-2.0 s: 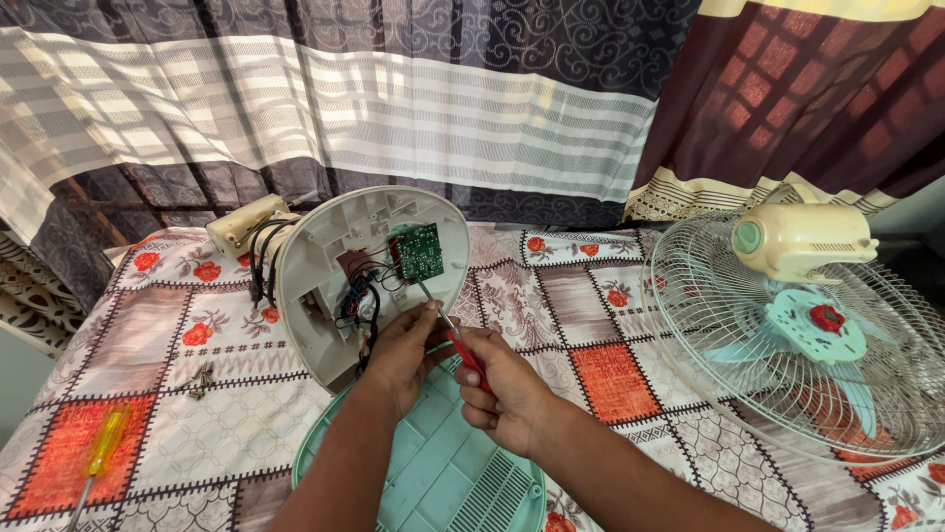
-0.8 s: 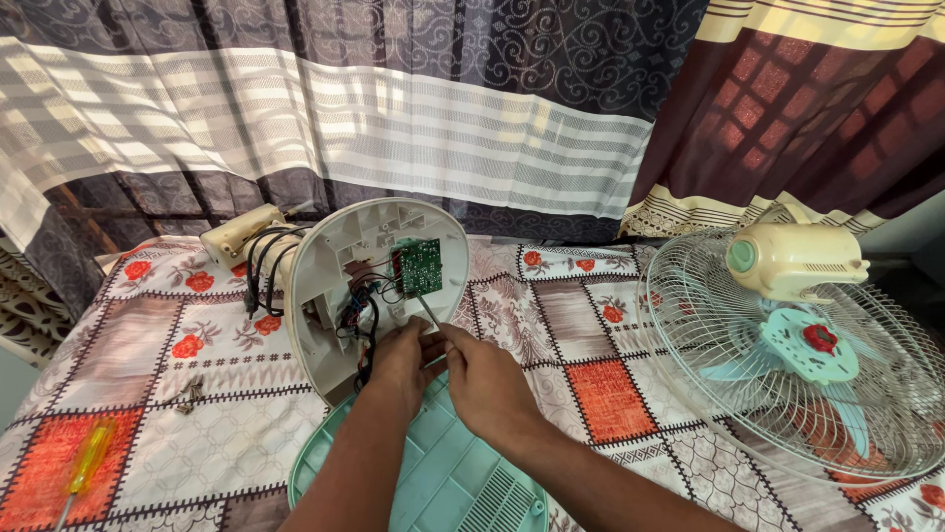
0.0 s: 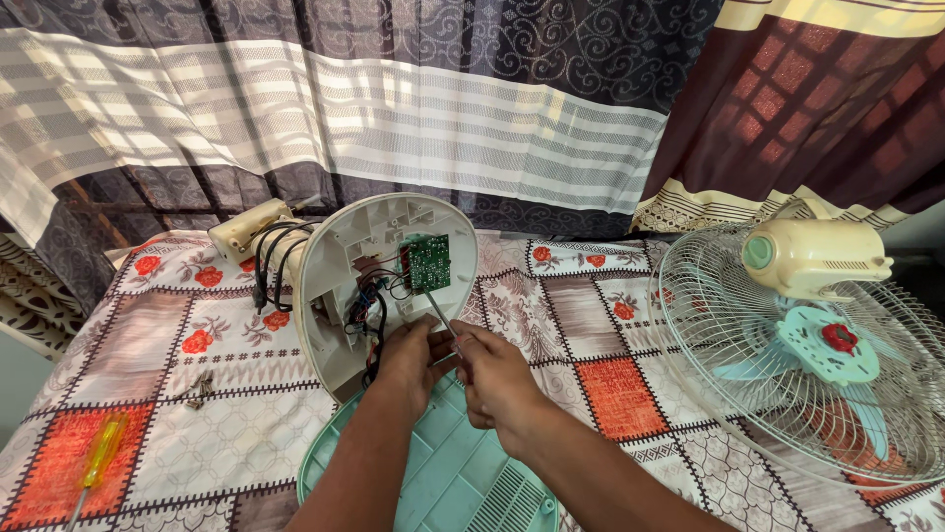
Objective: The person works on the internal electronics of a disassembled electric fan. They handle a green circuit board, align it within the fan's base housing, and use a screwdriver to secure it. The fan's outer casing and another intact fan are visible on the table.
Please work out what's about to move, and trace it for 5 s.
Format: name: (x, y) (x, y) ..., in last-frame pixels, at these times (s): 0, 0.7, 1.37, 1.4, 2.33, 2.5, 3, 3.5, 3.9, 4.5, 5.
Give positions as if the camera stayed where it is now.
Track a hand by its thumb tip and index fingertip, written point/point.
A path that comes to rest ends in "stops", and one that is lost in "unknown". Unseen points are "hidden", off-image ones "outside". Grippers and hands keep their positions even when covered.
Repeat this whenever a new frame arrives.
red-handled screwdriver: (453, 335) (465, 335) (448, 321) (447, 321) (465, 345) (466, 344) (446, 321) (456, 334) (455, 332) (476, 346) (506, 310)
left hand: (429, 319)/(439, 321) (427, 314)/(434, 314) (426, 317)/(437, 318) (426, 318)/(437, 318) (426, 319)/(436, 317) (428, 317)/(434, 317) (427, 316)/(435, 317) (428, 315)/(434, 315) (428, 314)/(435, 316) (426, 312)/(437, 312) (454, 260)/(465, 264)
right hand: (467, 341)/(450, 327) (461, 344)/(466, 324) (458, 344)/(451, 321) (458, 344)/(451, 321) (476, 333)/(460, 337) (473, 329)/(464, 343) (459, 362)/(451, 328) (453, 341)/(448, 322) (468, 336)/(454, 325) (483, 333)/(474, 345) (506, 325)/(502, 301)

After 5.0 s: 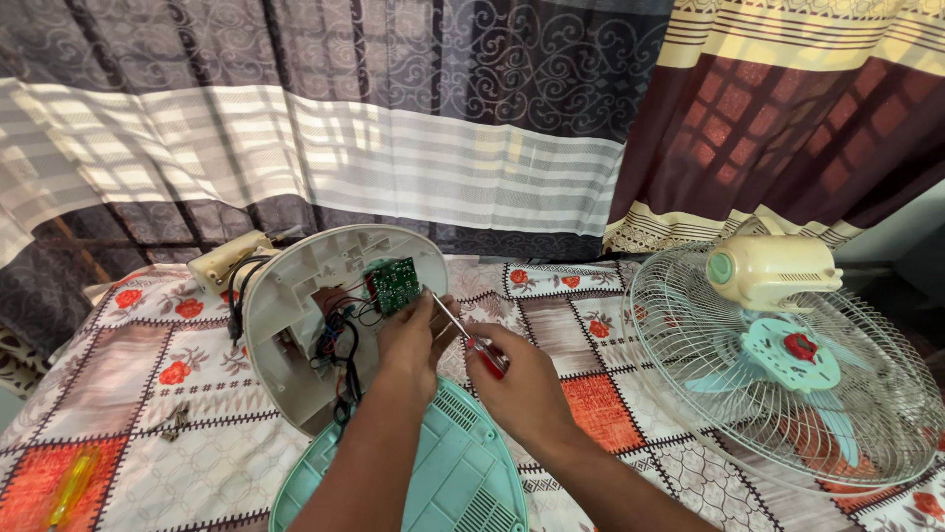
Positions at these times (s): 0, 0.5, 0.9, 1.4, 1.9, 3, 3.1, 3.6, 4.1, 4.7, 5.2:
red-handled screwdriver: (472, 341) (469, 341) (467, 339) (451, 318) (468, 335) (470, 337) (469, 336) (477, 340) (476, 344) (471, 340) (473, 328)
right hand: (472, 357)/(470, 333) (468, 356)/(465, 328) (470, 355)/(464, 327) (470, 355)/(458, 326) (474, 331)/(465, 330) (480, 368)/(481, 333) (480, 370)/(480, 332) (477, 355)/(479, 345) (496, 339)/(490, 361) (471, 357)/(472, 321) (469, 332)/(466, 324)

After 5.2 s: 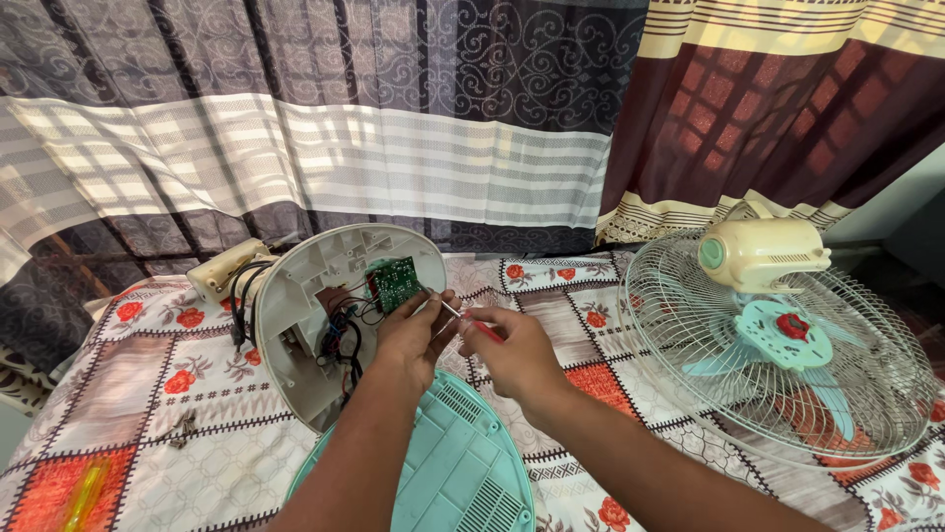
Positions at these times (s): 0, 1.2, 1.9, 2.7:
red-handled screwdriver: (471, 322) (451, 313) (464, 327) (470, 331)
right hand: (467, 326)/(464, 318) (474, 348)/(457, 308) (456, 337)/(457, 320) (477, 317)/(469, 332)

